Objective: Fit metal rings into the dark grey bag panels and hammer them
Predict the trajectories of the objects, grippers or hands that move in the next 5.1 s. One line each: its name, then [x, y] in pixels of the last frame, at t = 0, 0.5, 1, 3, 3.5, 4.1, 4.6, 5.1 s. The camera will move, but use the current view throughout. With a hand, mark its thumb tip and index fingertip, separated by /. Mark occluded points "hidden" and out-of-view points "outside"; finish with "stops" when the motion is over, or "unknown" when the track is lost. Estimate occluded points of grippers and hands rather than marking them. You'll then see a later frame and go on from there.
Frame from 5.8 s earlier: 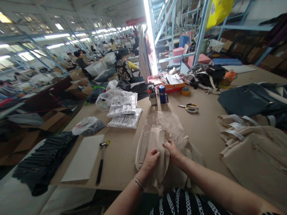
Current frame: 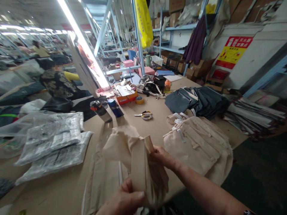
beige fabric bag lining: [140, 166] [141, 171] [140, 171] [177, 149] [181, 153] stops
beige fabric bag lining: hidden hidden hidden [105, 179] [115, 178] [107, 188] [118, 197] [124, 195]
left hand: [145, 191]/[151, 179] [124, 208]/[133, 190] [116, 167]/[116, 174] [95, 194]/[95, 196] [99, 192]/[98, 195] [119, 203]/[121, 195] [105, 194]/[109, 187] [109, 187]/[108, 185]
right hand: [148, 155]/[146, 157] [154, 148]/[149, 154] [148, 178]/[152, 180] [192, 128]/[193, 132] unknown

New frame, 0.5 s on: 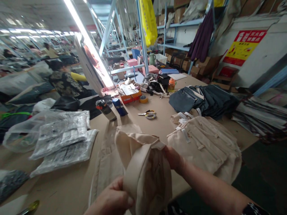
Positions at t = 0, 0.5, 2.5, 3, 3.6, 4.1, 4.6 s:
beige fabric bag lining: [144, 170] [144, 170] [181, 149] [185, 153] stops
beige fabric bag lining: hidden hidden [110, 176] [120, 175] [112, 184] [122, 194] [128, 192]
left hand: [128, 206]/[138, 189] [121, 165]/[120, 172] [101, 190]/[101, 192] [105, 188]/[103, 191] [123, 200]/[125, 192] [110, 190]/[114, 184] [114, 184]/[113, 182]
right hand: [158, 148]/[153, 154] [152, 177]/[156, 179] [198, 128]/[199, 132] unknown

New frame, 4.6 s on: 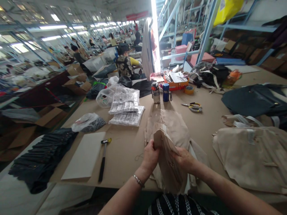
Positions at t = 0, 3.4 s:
beige fabric bag lining: [170, 160] [253, 158]
right hand: [169, 152]/[169, 157] [164, 140]/[165, 137]

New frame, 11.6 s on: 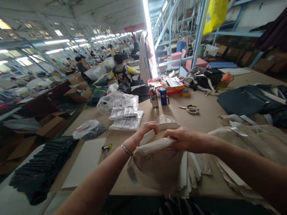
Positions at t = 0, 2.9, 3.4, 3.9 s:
beige fabric bag lining: [157, 160] [243, 148] [243, 148] hidden
beige fabric bag lining: hidden [162, 161] [176, 166] [264, 164]
left hand: [156, 136]/[157, 136] [151, 141]/[149, 142] [178, 129]/[174, 129] [168, 141]/[168, 141]

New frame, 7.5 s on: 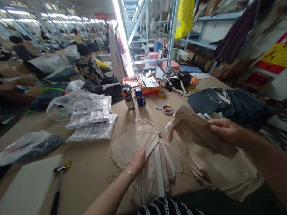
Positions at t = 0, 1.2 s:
beige fabric bag lining: [200, 133] [226, 146]
beige fabric bag lining: [134, 146] [149, 154]
left hand: [147, 159]/[146, 155] [145, 178]/[149, 168]
right hand: [202, 128]/[201, 132] [158, 144]/[156, 144]

